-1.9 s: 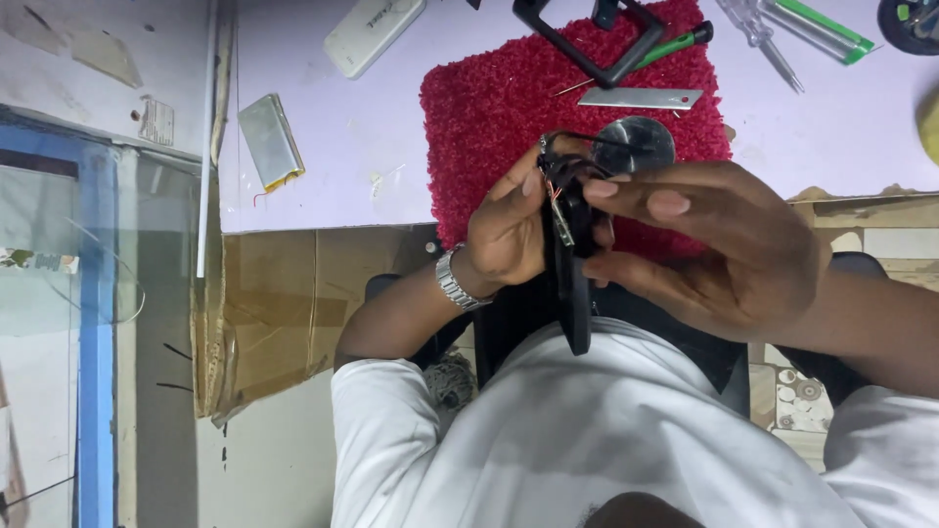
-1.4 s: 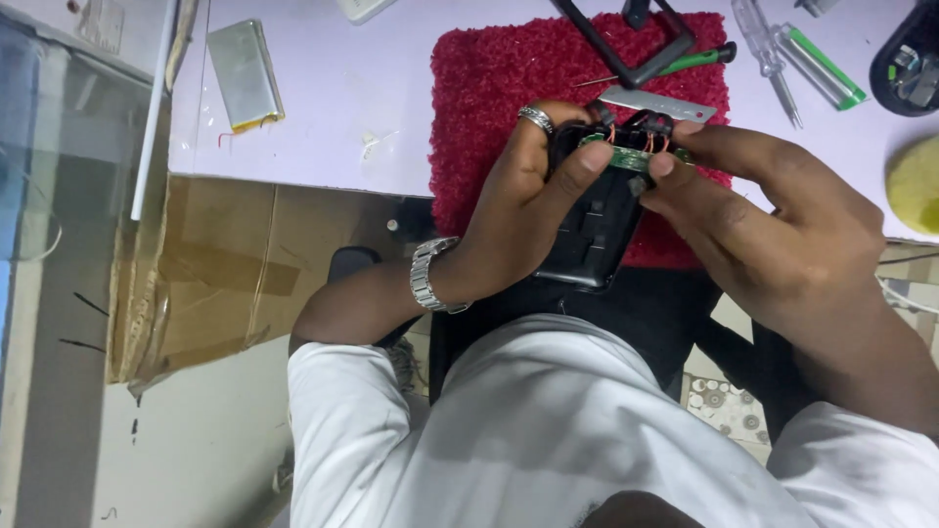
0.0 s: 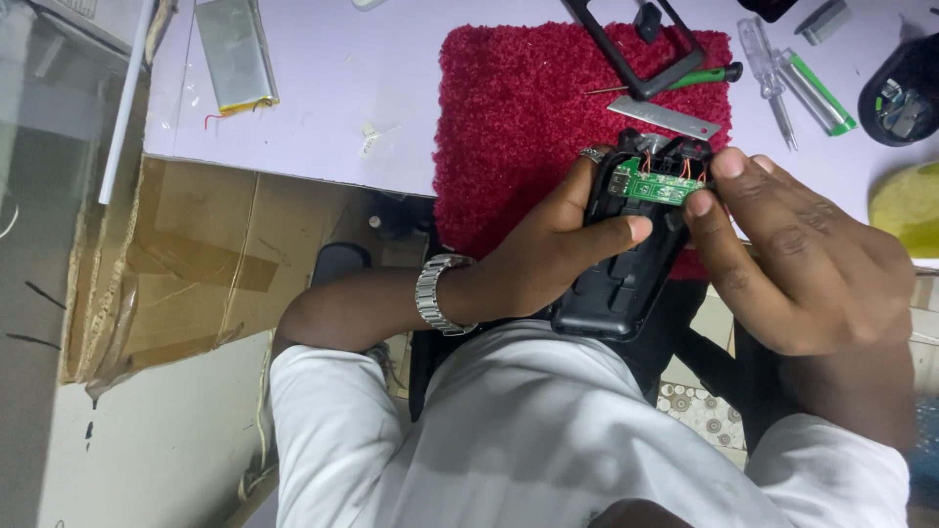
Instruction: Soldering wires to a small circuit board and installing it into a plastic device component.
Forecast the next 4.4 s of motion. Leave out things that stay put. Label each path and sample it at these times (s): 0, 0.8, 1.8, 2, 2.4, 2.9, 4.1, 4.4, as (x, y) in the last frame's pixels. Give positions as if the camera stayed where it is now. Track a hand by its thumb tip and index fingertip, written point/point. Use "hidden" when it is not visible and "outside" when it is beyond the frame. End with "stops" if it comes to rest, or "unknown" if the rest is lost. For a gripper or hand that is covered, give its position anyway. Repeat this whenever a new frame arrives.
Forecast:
small green circuit board with wires: (657, 186) (645, 193) (643, 182) (639, 183) (644, 193) (644, 211) (641, 199) (638, 188)
left hand: (644, 223)/(656, 165) (645, 222)/(650, 159) (627, 188)/(591, 206) (619, 184)/(605, 197) (627, 199)/(614, 199) (639, 220)/(641, 178) (606, 201)/(624, 179) (605, 184)/(619, 169)
right hand: (700, 191)/(698, 193) (689, 183)/(684, 192) (693, 205)/(698, 194) (746, 177)/(750, 144) (689, 187)/(686, 173) (702, 194)/(698, 180) (689, 184)/(697, 177) (687, 173)/(694, 173)

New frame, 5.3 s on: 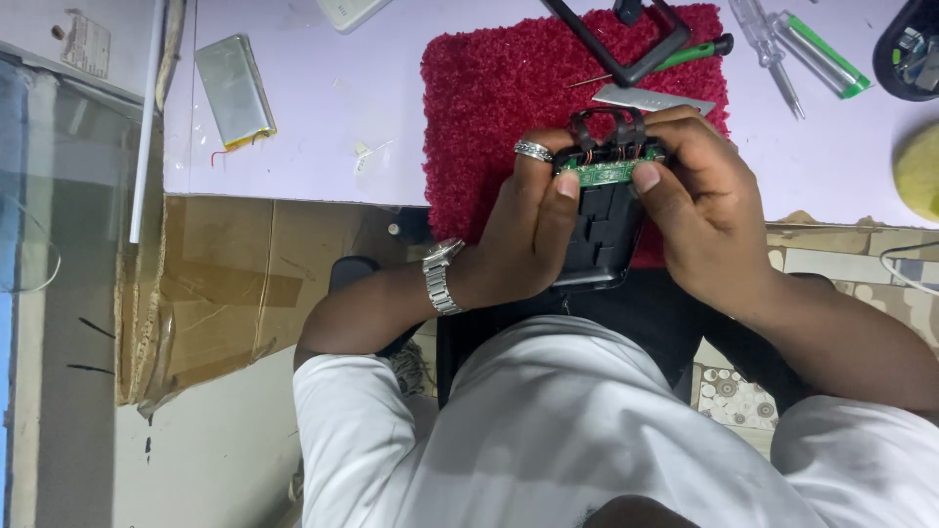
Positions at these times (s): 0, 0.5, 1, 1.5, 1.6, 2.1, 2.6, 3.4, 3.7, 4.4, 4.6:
black plastic device casing: (603, 220) (594, 211) (604, 211) (611, 207) (616, 204) (637, 176) (658, 158) (613, 151) (584, 164) (644, 204) (646, 198)
small green circuit board with wires: (605, 173) (599, 151) (606, 161) (612, 164) (615, 164) (638, 146) hidden hidden hidden hidden hidden
left hand: (569, 181)/(582, 154) (553, 151)/(570, 134) (571, 169)/(580, 143) (579, 172)/(605, 131) (581, 174)/(602, 130) (595, 176)/(581, 125) (642, 239)/(654, 166) (630, 239)/(612, 140) (555, 176)/(569, 124) (621, 259)/(620, 206) (627, 264)/(637, 198)
right hand: (643, 159)/(624, 145) (643, 151)/(612, 136) (633, 156)/(612, 159) (649, 155)/(623, 132) (653, 156)/(628, 138) (681, 147)/(663, 135) (692, 160)/(692, 118) (668, 316)/(636, 131) (556, 311)/(607, 181) (673, 237)/(706, 157) (684, 212)/(680, 170)

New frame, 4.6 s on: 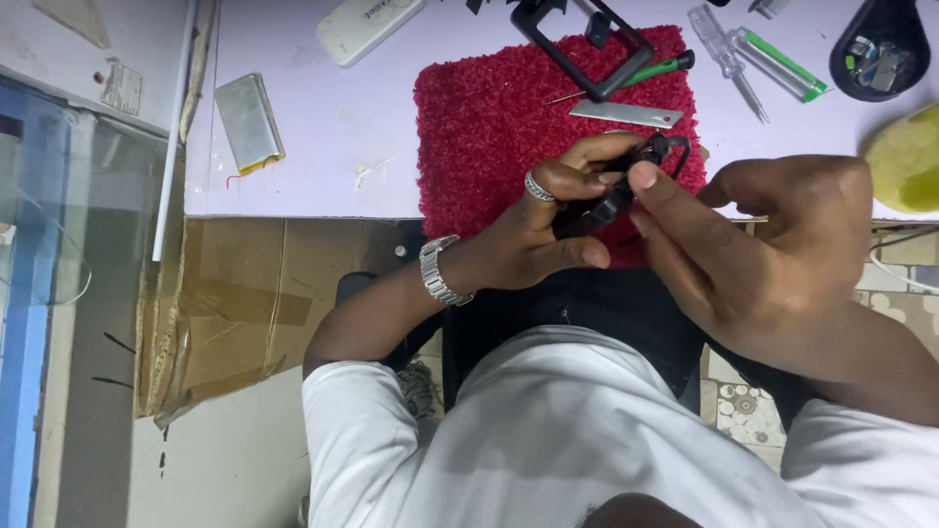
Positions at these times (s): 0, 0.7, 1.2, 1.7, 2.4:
black plastic device casing: (609, 194) (576, 184) (566, 188) stops
left hand: (599, 257)/(602, 194) (625, 251)/(592, 195) (597, 201)/(575, 203) (593, 194)/(572, 203) (601, 192)/(587, 123)
right hand: (643, 203)/(633, 165) (666, 206)/(645, 214) (672, 191)/(646, 217) (666, 200)/(649, 222) (713, 205)/(717, 170)

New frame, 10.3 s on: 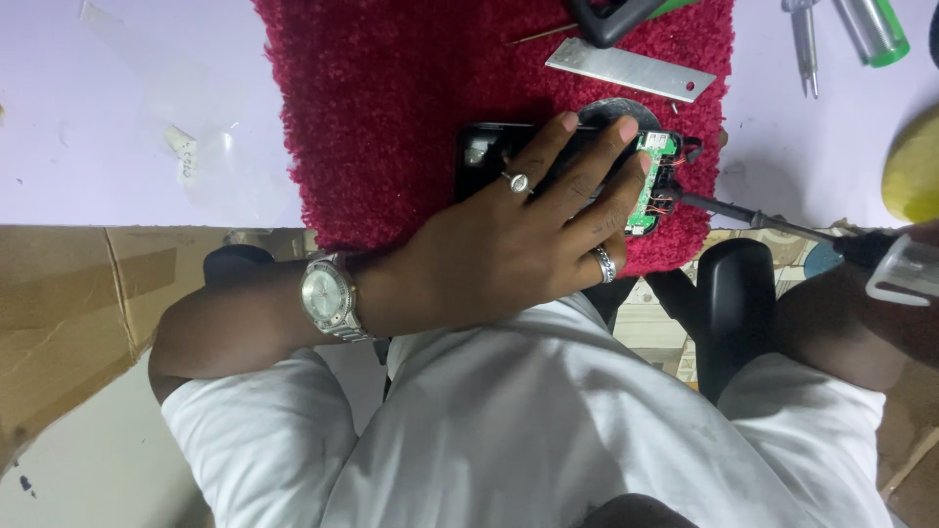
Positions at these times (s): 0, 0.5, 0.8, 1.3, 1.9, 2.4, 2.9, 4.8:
black plastic device casing: (560, 176) (561, 176) (566, 155) (559, 150) (559, 163) (558, 167) (556, 168) (547, 169)
soldering iron: hidden hidden (814, 164) (732, 152) (717, 152) (755, 154) (751, 159) (910, 129)
left hand: (625, 249)/(618, 216) (625, 237)/(611, 207) (620, 231)/(615, 208) (613, 221)/(620, 201) (640, 226)/(667, 197) (638, 234)/(659, 213) (640, 240)/(654, 234) (649, 234)/(649, 207)

